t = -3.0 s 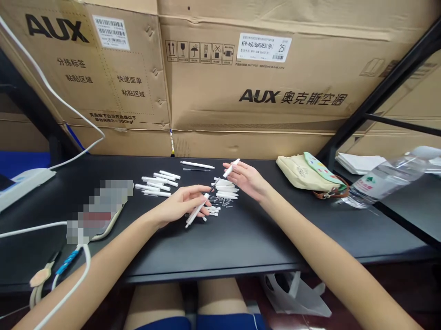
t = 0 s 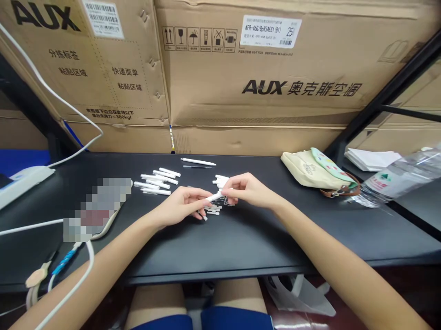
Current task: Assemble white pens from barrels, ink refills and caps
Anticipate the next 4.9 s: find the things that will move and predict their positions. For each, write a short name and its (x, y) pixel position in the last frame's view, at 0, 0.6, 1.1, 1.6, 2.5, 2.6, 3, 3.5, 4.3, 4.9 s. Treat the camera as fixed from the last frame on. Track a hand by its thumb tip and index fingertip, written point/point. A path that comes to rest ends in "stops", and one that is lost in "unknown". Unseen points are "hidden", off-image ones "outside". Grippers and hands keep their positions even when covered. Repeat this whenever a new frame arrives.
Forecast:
white retractable pen: (209, 199) (214, 195) (212, 177) (199, 185) (200, 185) (199, 185) (217, 155) (195, 161) (193, 167) (196, 168)
left hand: (215, 202)/(217, 201) (214, 201)/(216, 201) (193, 174)/(191, 172) (181, 171)/(180, 169) (181, 169)/(178, 169) (181, 169)/(178, 170) (174, 162)/(172, 164) (162, 160)/(165, 166) (184, 176)/(182, 175) (192, 219)/(192, 219)
right hand: (221, 194)/(226, 201) (220, 197)/(219, 194) (225, 180)/(223, 178) (214, 200)/(206, 198) (215, 200)/(207, 197) (215, 200)/(207, 197) (237, 157)/(235, 158) (209, 163)/(210, 161) (209, 167)/(207, 167) (204, 218)/(214, 224)

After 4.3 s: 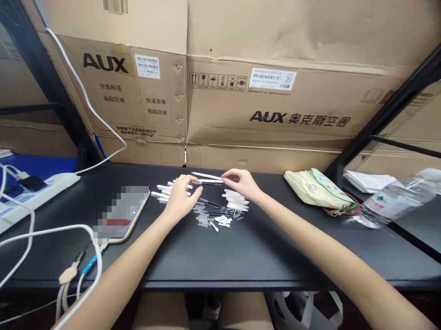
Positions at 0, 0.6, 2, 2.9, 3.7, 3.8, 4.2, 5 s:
small white clicker piece: hidden (215, 223) (227, 210) stops
clear plastic clicker piece: hidden (209, 224) (223, 212) (223, 212) (224, 213) (224, 213) (224, 213) hidden
left hand: (203, 188)/(201, 187) (208, 227)/(208, 228) (229, 213)/(225, 213) (228, 211)/(214, 210) (229, 215)/(214, 211) (229, 215)/(214, 211) (231, 215)/(214, 210) (222, 205)/(212, 205)
right hand: (222, 181)/(221, 181) (218, 228)/(227, 235) (230, 211)/(227, 212) (230, 207)/(224, 207) (229, 207)/(224, 206) stops

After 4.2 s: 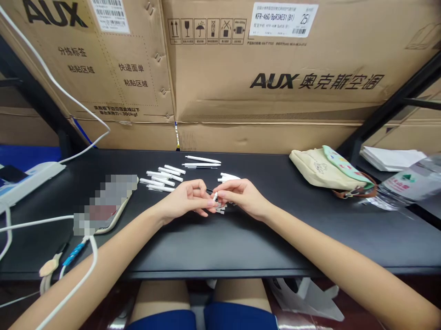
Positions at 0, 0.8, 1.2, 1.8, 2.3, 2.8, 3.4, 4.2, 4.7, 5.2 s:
white pen barrel with clip: (158, 188) (158, 188) (164, 188) (231, 192) (219, 196) (196, 172) (194, 174) (206, 186) (208, 191) (212, 195)
black ink refill: hidden hidden hidden hidden hidden (212, 183) (210, 156) (229, 167) (236, 168) (235, 167)
small white clicker piece: (216, 196) (215, 197) (222, 186) (236, 168) hidden hidden hidden hidden hidden hidden
left hand: (219, 203)/(201, 198) (209, 192)/(200, 192) (165, 196)/(165, 193) (236, 190)/(233, 192) (227, 187)/(227, 188) (202, 164)/(198, 164) (202, 166)/(199, 163) (217, 179)/(214, 176) (221, 186)/(220, 184) (223, 190)/(223, 180)
right hand: (217, 195)/(214, 193) (217, 195)/(216, 191) (225, 186)/(223, 182) (238, 169)/(235, 166) (231, 181)/(224, 179) (212, 182)/(210, 183) (210, 156)/(214, 160) (232, 170)/(232, 169) (233, 164)/(233, 172) (227, 174)/(223, 177)

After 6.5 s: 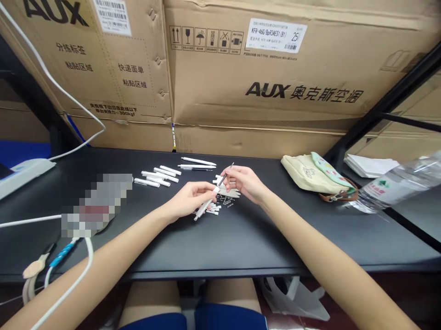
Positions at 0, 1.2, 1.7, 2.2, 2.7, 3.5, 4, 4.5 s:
white pen barrel with clip: (207, 202) (208, 198) (215, 193) (216, 202) (215, 197) (197, 173) (203, 182) (202, 176)
black ink refill: (226, 174) (230, 170) (237, 168) (237, 171) (234, 168) hidden hidden hidden
left hand: (222, 193)/(220, 195) (221, 190)/(220, 190) (222, 201)/(220, 195) (221, 210)/(220, 203) (222, 207)/(220, 201) (199, 175)/(204, 174) (200, 180)/(209, 183) (210, 180)/(206, 173)
right hand: (225, 170)/(222, 177) (229, 166)/(227, 173) (240, 155)/(239, 166) (237, 157)/(237, 166) (237, 159)/(234, 165) (215, 176)/(209, 177) (212, 185)/(209, 184) (215, 174)/(221, 181)

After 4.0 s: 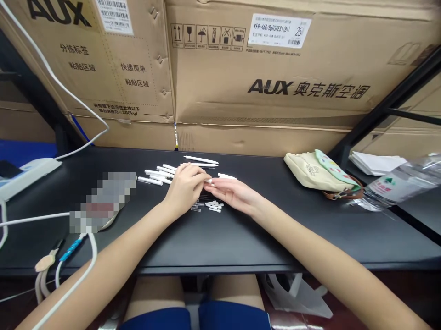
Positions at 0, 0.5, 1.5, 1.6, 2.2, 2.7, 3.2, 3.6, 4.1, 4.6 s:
white pen barrel with clip: (205, 181) (204, 175) (196, 177) (197, 177) (195, 176) (210, 179) (208, 178) (196, 172) (197, 175) (199, 175)
small white clicker piece: hidden (220, 178) (216, 177) (216, 176) (215, 179) (226, 168) (223, 168) (211, 207) (208, 216) (207, 213)
left hand: (203, 179)/(211, 181) (212, 178)/(208, 171) (197, 168)/(198, 167) (196, 168)/(198, 168) (196, 167)/(197, 168) (215, 182)/(213, 178) (216, 182)/(213, 177) (203, 166)/(197, 159) (205, 167)/(200, 162) (206, 168)/(201, 164)
right hand: (214, 184)/(211, 182) (217, 172)/(223, 179) (219, 174)/(217, 178) (219, 173)/(218, 179) (218, 178)/(218, 179) (231, 167)/(232, 170) (227, 170)/(229, 170) (216, 208)/(218, 212) (214, 217)/(216, 221) (213, 215)/(215, 219)

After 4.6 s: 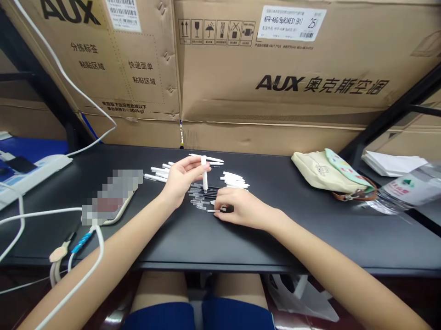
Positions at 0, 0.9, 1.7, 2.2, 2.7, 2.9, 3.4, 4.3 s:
white pen barrel with clip: (205, 173) (213, 170) (229, 199) (232, 194) (225, 190) (221, 185) (207, 174) (202, 170)
small white clicker piece: (212, 211) (229, 187) hidden hidden hidden hidden (226, 177) (225, 175)
left hand: (212, 166)/(206, 161) (214, 175)/(224, 182) (237, 201)/(238, 196) (235, 196)/(238, 196) (227, 195)/(230, 198) (225, 191)/(228, 192) (225, 176)/(223, 171) (219, 171)/(215, 175)
right hand: (218, 213)/(220, 217) (224, 181)/(226, 175) (226, 180)/(226, 187) (228, 176)/(228, 184) (223, 175)/(224, 188) (224, 175)/(222, 186) (221, 178)/(213, 172) (230, 169)/(231, 176)

